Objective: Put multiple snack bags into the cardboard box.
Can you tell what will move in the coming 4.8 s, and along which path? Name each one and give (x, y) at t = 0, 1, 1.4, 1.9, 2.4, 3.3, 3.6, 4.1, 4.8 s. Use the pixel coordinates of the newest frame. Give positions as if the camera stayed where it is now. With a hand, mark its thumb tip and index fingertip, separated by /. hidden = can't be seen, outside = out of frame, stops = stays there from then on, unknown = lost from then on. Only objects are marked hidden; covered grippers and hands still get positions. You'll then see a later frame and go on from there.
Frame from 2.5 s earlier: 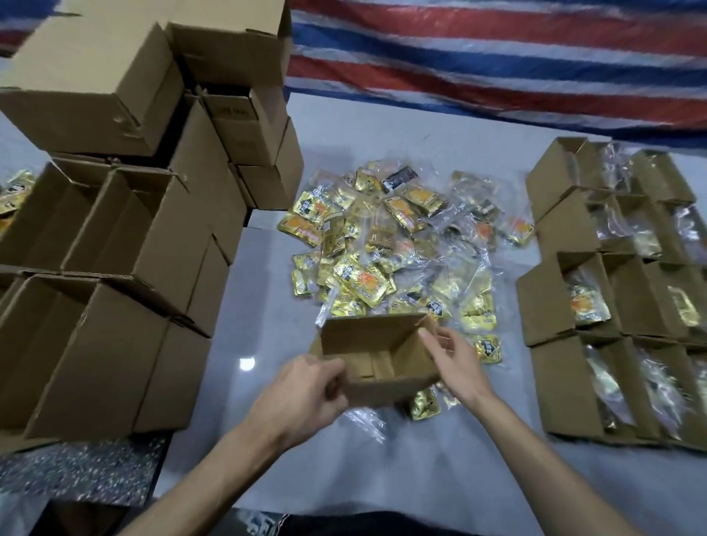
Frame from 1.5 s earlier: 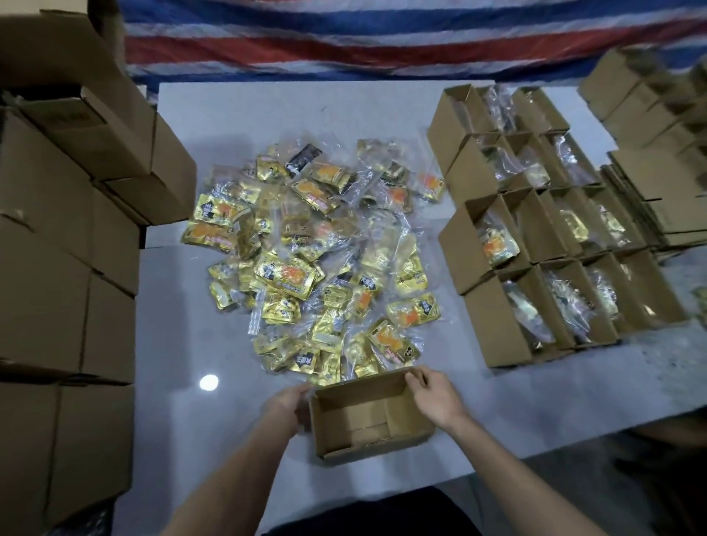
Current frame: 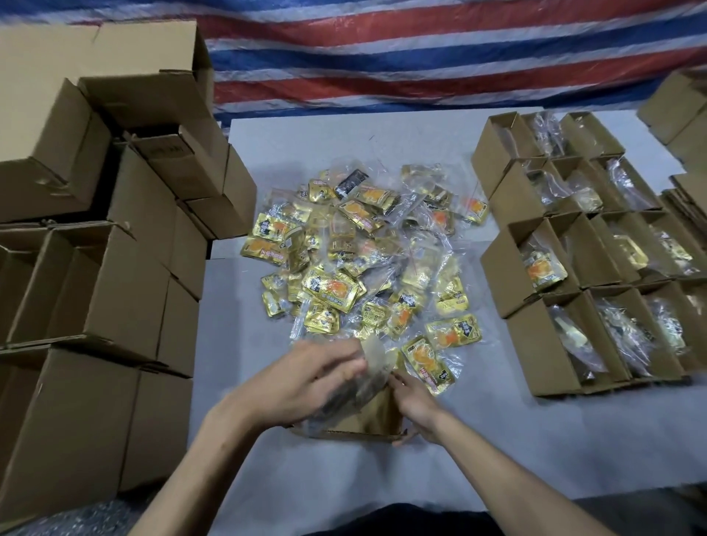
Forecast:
small open cardboard box: (356, 409) (347, 413) (347, 411) (345, 411) (340, 411) (346, 397) (342, 404) (347, 398) (347, 400)
clear bag of gold snack packets: (348, 389) (358, 400) (351, 399) (354, 395) (337, 400) (346, 396) stops
clear bag of gold snack packets: hidden (339, 239) (339, 239) (339, 239) (339, 239) (339, 239) (346, 238) (357, 244) (342, 299)
left hand: (365, 359)/(350, 378) (355, 382)/(345, 391) (330, 404)/(340, 396) (336, 386)/(348, 374) (348, 409)/(337, 412) (326, 273)/(323, 284) (337, 254)/(336, 263) (349, 238)/(342, 243) (329, 265)/(315, 277)
right hand: (390, 371)/(380, 373) (382, 383)/(378, 380) (379, 385)/(379, 374) (365, 388)/(352, 371) (346, 397)/(348, 397) (394, 385)/(380, 369) (394, 392)/(375, 384) (389, 386)/(374, 380) (391, 374)/(371, 378)

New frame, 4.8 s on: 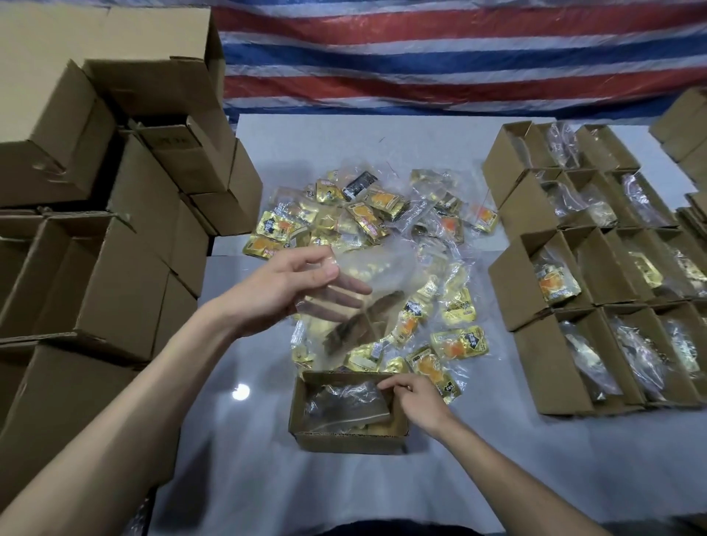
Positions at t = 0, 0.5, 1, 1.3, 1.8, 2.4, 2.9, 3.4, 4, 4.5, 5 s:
small open cardboard box: (349, 411) (351, 422) (347, 419) (347, 419) (347, 419) (347, 419) (347, 419) (348, 417) (360, 420) (416, 365) (468, 280)
clear bag of gold snack packets: (359, 309) (361, 402) (362, 397) (355, 404) (350, 415) (355, 412) (353, 416) (350, 414) (364, 415) (420, 361) (485, 279)
left hand: (344, 271)/(328, 282) (359, 361)/(345, 369) (351, 351)/(350, 359) (342, 383)/(334, 395) (338, 397)/(338, 405) (331, 433)/(331, 421) (315, 414)/(325, 417) (360, 459)/(329, 444) (355, 454)/(363, 445) (402, 390)/(415, 390) (452, 279)/(459, 278)
right hand: (396, 386)/(376, 389) (396, 390)/(390, 400) (393, 406)/(386, 387) (387, 397)/(371, 390) (377, 416)/(374, 396) (406, 418)/(392, 421) (389, 419)/(382, 427) (371, 432)/(383, 443) (399, 411)/(393, 399) (453, 362)/(460, 344) (527, 292)/(495, 275)

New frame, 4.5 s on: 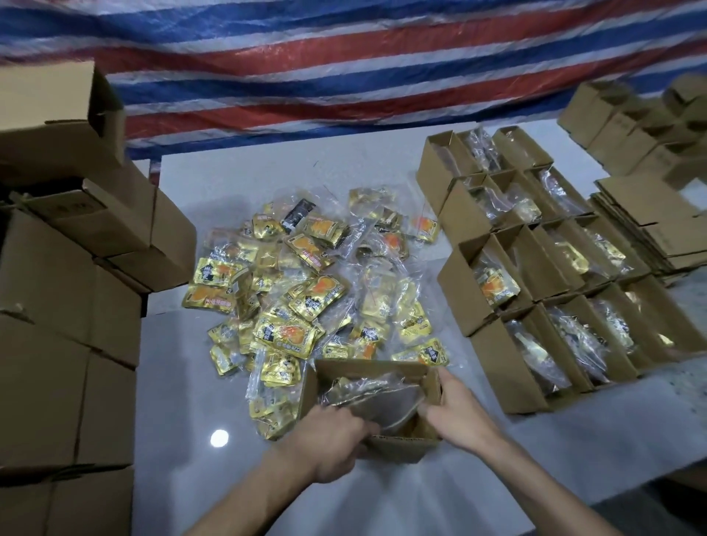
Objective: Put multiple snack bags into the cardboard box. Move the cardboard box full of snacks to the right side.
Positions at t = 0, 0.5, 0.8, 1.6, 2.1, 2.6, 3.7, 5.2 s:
small open cardboard box: (370, 407) (407, 309) (429, 235) (449, 178) (441, 194) (431, 210) (443, 212) (440, 226)
clear bag of gold snack packets: (373, 402) (423, 304) (440, 234) (451, 179) (443, 191) (433, 205) (447, 210) (455, 224)
clear bag of gold and orange snack packets: (422, 228) (422, 228) (411, 230) (382, 237) (394, 242) (394, 246) (394, 255) (394, 255)
left hand: (359, 438)/(374, 432) (391, 311)/(399, 309) (404, 228)/(413, 193) (410, 245)/(402, 221) (404, 248)/(406, 238) (386, 262)/(389, 250) (452, 232)/(439, 228) outside
right hand: (405, 398)/(412, 373) (466, 309)/(433, 297) (466, 253)/(455, 246) (487, 201)/(477, 195) (478, 209)/(468, 206) (464, 215)/(461, 204) (467, 224)/(464, 216) (245, 302)/(229, 306)

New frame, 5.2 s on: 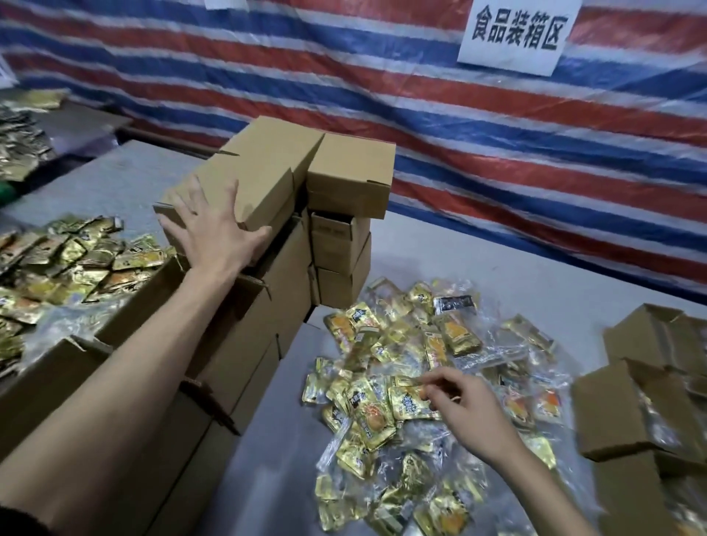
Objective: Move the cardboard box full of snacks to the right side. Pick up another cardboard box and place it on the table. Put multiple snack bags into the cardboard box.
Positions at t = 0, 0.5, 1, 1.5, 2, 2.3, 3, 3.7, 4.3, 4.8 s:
small open cardboard box: (226, 204) (223, 211) (232, 218) (222, 191) (432, 397) outside outside outside outside outside
clear bag of gold snack packets: hidden hidden hidden hidden hidden (485, 459) (485, 459) (485, 459) (491, 447) (473, 474)
left hand: (266, 230)/(234, 189) (209, 228)/(215, 221) (202, 194)/(155, 197) (182, 155)/(165, 149) (388, 424)/(371, 410) (381, 530)/(364, 484) outside outside (488, 461)/(488, 465) (469, 459)/(470, 483)
right hand: (427, 387)/(416, 383) (427, 380)/(414, 376) (384, 349)/(373, 343) (331, 304)/(324, 295) (491, 387)/(467, 392) outside outside outside outside outside

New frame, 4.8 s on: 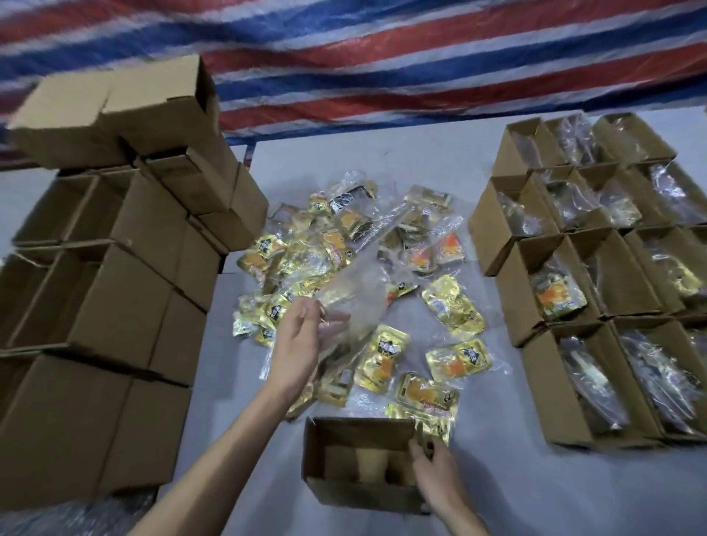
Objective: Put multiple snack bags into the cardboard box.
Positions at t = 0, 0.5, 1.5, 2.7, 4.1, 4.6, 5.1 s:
small open cardboard box: (367, 464) (359, 470) (355, 489) (347, 478) (342, 457) (353, 458) (363, 462)
clear bag of gold snack packets: (348, 315) (333, 389) (359, 448) (357, 471) (364, 457) (374, 463) (373, 464)
left hand: (317, 298)/(327, 318) (290, 376)/(322, 391) (342, 422)/(348, 439) (317, 474)/(329, 485) (333, 446)/(336, 438) (347, 441)/(349, 436) (386, 376)/(382, 379)
right hand: (412, 438)/(415, 442) (402, 427)/(420, 431) (394, 454)/(391, 444) (401, 487)/(363, 463) (399, 480)/(382, 431) (418, 468)/(396, 427) (422, 468)/(397, 430)

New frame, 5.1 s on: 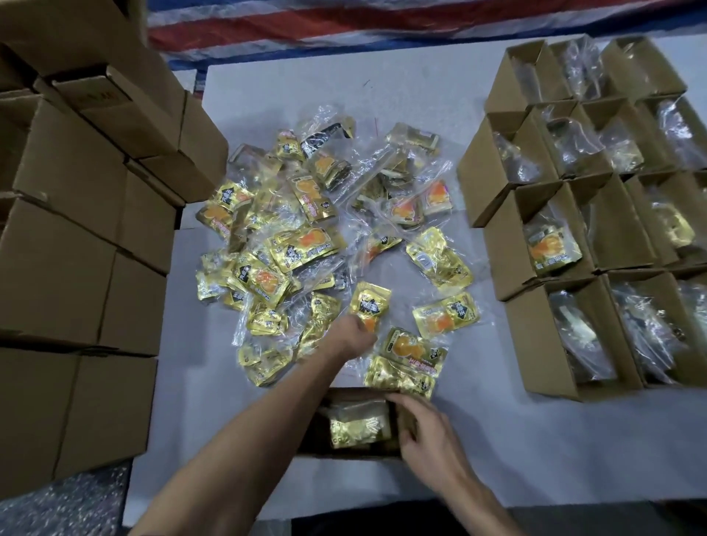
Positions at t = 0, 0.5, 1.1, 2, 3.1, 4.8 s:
small open cardboard box: (348, 424) (349, 419) (345, 418) (340, 480) (340, 480) (336, 456)
clear bag of gold snack packets: (407, 362) (405, 361) (352, 327) (348, 378) (341, 434) (339, 442)
left hand: (370, 337)/(366, 340) (368, 339)/(369, 346) (320, 297)/(332, 296) (307, 350)/(323, 348) (308, 436)/(320, 439) (362, 505)/(343, 440)
right hand: (408, 431)/(382, 394) (404, 427)/(382, 395) (401, 416)/(380, 402) (399, 376)/(383, 372) (385, 418)/(368, 434) (364, 440)/(361, 440)

